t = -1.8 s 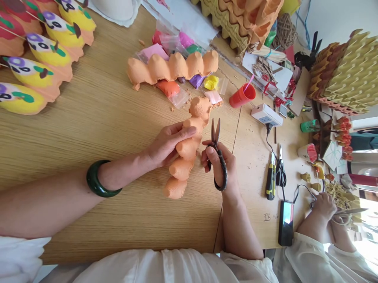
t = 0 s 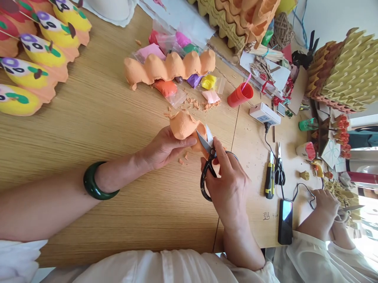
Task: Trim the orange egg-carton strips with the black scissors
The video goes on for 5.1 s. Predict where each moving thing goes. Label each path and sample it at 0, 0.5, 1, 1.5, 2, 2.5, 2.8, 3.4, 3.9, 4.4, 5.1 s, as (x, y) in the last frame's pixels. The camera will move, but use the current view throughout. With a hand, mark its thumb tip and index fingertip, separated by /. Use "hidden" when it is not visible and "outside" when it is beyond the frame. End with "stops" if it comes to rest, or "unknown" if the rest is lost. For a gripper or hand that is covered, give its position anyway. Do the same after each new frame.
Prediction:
orange egg-carton strip: (200, 140) (200, 142) (202, 145) (201, 143) (202, 149) (198, 160) (199, 160) (193, 160) (189, 160) (190, 159) (190, 164)
black scissors: (210, 160) (212, 161) (218, 167) (217, 162) (221, 171) (229, 160) (218, 163) (220, 159) (216, 159) (223, 156) (217, 163)
left hand: (197, 140)/(196, 130) (202, 145)/(203, 132) (203, 149)/(201, 137) (203, 146)/(204, 132) (201, 152)/(203, 138) (196, 138)/(197, 132) (195, 134)/(199, 130) (193, 127)/(194, 126) (190, 126)/(191, 127) (193, 127)/(191, 127) (193, 132)/(194, 127)
right hand: (208, 158)/(214, 139) (212, 161)/(216, 143) (213, 165)/(213, 147) (209, 161)/(216, 145) (216, 168)/(213, 154) (216, 163)/(210, 153) (200, 165)/(203, 152) (207, 157)/(207, 150) (208, 160)/(206, 153) (210, 156)/(209, 154) (203, 160)/(201, 163)

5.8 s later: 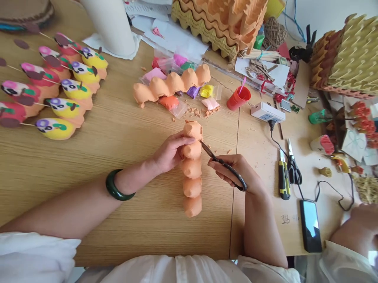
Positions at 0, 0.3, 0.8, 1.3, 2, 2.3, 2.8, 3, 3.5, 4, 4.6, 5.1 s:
orange egg-carton strip: (192, 168) (192, 168) (189, 170) (177, 174) (181, 171) (180, 174) (175, 178) (171, 181) (158, 182) (163, 186) (165, 178) (189, 158)
black scissors: (221, 163) (216, 166) (220, 166) (219, 166) (226, 168) (225, 165) (225, 167) (226, 170) (225, 178) (227, 179) (228, 172) (207, 153)
left hand: (196, 137)/(195, 138) (198, 138)/(194, 137) (199, 139)/(195, 139) (192, 135)/(189, 142) (192, 133)/(200, 134) (195, 132)/(202, 136) (198, 135)/(205, 141) (198, 140)/(207, 146) (187, 143)/(196, 143) (193, 153)/(201, 151) (195, 141)/(204, 142) (187, 129)/(192, 125)
right hand: (207, 162)/(211, 173) (204, 164)/(210, 170) (206, 165)/(220, 176) (215, 163)/(206, 173) (214, 175)/(213, 173) (212, 170)/(212, 171) (216, 174)/(214, 174) (221, 175)/(212, 178) (224, 180)/(214, 191) (226, 181)/(217, 193) (226, 176)/(218, 179) (195, 157)/(195, 150)

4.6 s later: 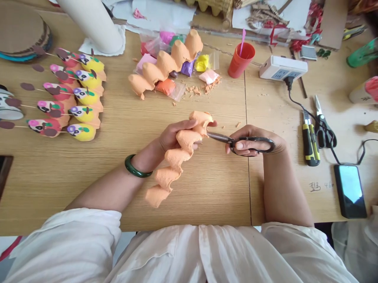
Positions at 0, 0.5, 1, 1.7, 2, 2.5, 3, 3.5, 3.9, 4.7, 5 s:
orange egg-carton strip: (177, 159) (195, 136) (202, 138) (206, 141) (207, 141) (208, 142) (207, 146) (206, 146) (204, 150) (200, 147) (196, 142)
black scissors: (237, 143) (213, 129) (217, 130) (219, 130) (217, 130) (216, 128) (215, 129) (215, 127) (214, 126) (219, 123) (223, 122)
left hand: (198, 119)/(209, 119) (186, 106)/(191, 102) (192, 110)/(200, 94) (199, 115)/(206, 103) (200, 116)/(207, 103) (201, 115)/(207, 104) (200, 116)/(209, 110) (200, 116)/(208, 111) (200, 117)/(208, 116) (199, 113)/(204, 110) (193, 106)/(193, 110)
right hand: (235, 147)/(228, 153) (201, 134)/(201, 129) (213, 135)/(206, 132) (222, 137)/(209, 127) (220, 133)/(207, 123) (217, 127)/(208, 119) (212, 127)/(207, 122) (208, 128)/(203, 124) (209, 126)/(205, 123) (209, 124)/(210, 119) (209, 124)/(211, 119)

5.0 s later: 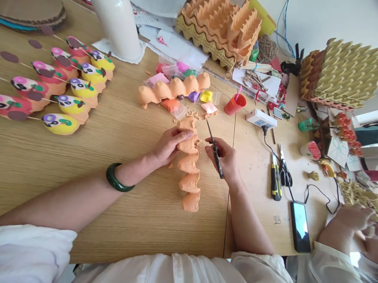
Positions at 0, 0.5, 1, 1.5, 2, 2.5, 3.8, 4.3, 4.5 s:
orange egg-carton strip: (189, 163) (188, 160) (194, 160) (198, 161) (203, 166) (202, 165) (202, 158) (204, 165) (203, 165)
black scissors: (215, 149) (214, 160) (214, 159) (224, 160) (231, 171) (229, 178) (214, 165) (217, 163) (218, 162)
left hand: (195, 131)/(192, 132) (188, 125)/(187, 125) (192, 129)/(190, 129) (195, 136)/(191, 133) (201, 148)/(194, 140) (201, 152)/(194, 145) (199, 143)/(194, 140) (199, 142)/(195, 138) (199, 142)/(195, 137)
right hand: (203, 148)/(205, 143) (197, 158)/(204, 167) (198, 156)/(210, 169) (207, 157)/(214, 167) (209, 166)/(221, 176) (208, 169)/(225, 181) (200, 157)/(205, 164) (203, 157)/(208, 170) (202, 156)/(209, 168)

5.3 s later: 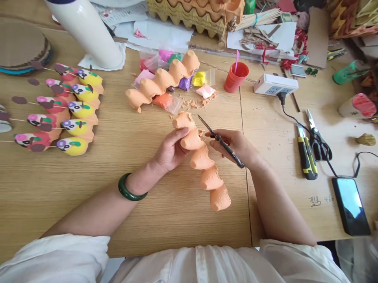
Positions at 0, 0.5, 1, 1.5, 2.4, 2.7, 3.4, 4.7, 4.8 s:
orange egg-carton strip: (201, 160) (193, 166) (193, 167) (190, 169) (196, 160) (199, 158) (200, 157) (204, 164) (205, 162)
black scissors: (220, 140) (208, 144) (206, 141) (205, 143) (214, 142) (214, 139) (203, 141) (203, 150) (203, 148)
left hand: (188, 126)/(192, 126) (185, 127)/(191, 126) (185, 128)/(196, 125) (187, 129)/(199, 127) (189, 127)/(191, 125) (191, 128)/(194, 125) (193, 129)/(193, 127) (200, 138)/(201, 134) (201, 139)/(202, 135)
right hand: (209, 142)/(206, 141) (209, 144)/(199, 135) (204, 141)/(199, 132) (204, 142)/(200, 134) (215, 144)/(208, 135) (211, 141)/(207, 132) (202, 154)/(199, 131) (202, 151)/(203, 137) (201, 151)/(204, 136)

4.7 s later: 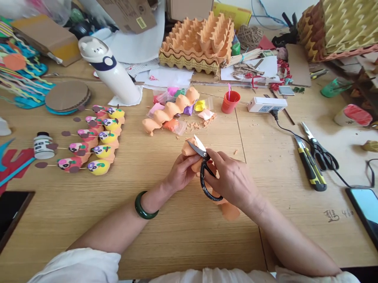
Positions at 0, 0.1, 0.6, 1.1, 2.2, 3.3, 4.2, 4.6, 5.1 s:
orange egg-carton strip: (207, 178) (208, 176) (211, 180) (211, 178) (203, 185) (205, 179) (206, 179) (204, 179) (203, 178)
black scissors: (206, 164) (206, 163) (209, 166) (209, 163) (226, 149) (210, 152) (209, 156) (214, 157) (210, 152)
left hand: (202, 154)/(203, 151) (203, 155)/(204, 152) (205, 158)/(206, 153) (206, 158)/(206, 153) (200, 154)/(204, 150) (195, 147)/(200, 143) (199, 151)/(201, 147) (196, 150)/(200, 147) (194, 149)/(198, 147)
right hand: (205, 165)/(206, 153) (204, 165)/(206, 153) (206, 168)/(208, 151) (207, 164)/(209, 156) (208, 154)/(214, 148) (212, 155)/(206, 145) (210, 156)/(207, 151) (202, 157)/(203, 159) (213, 155)/(206, 146)

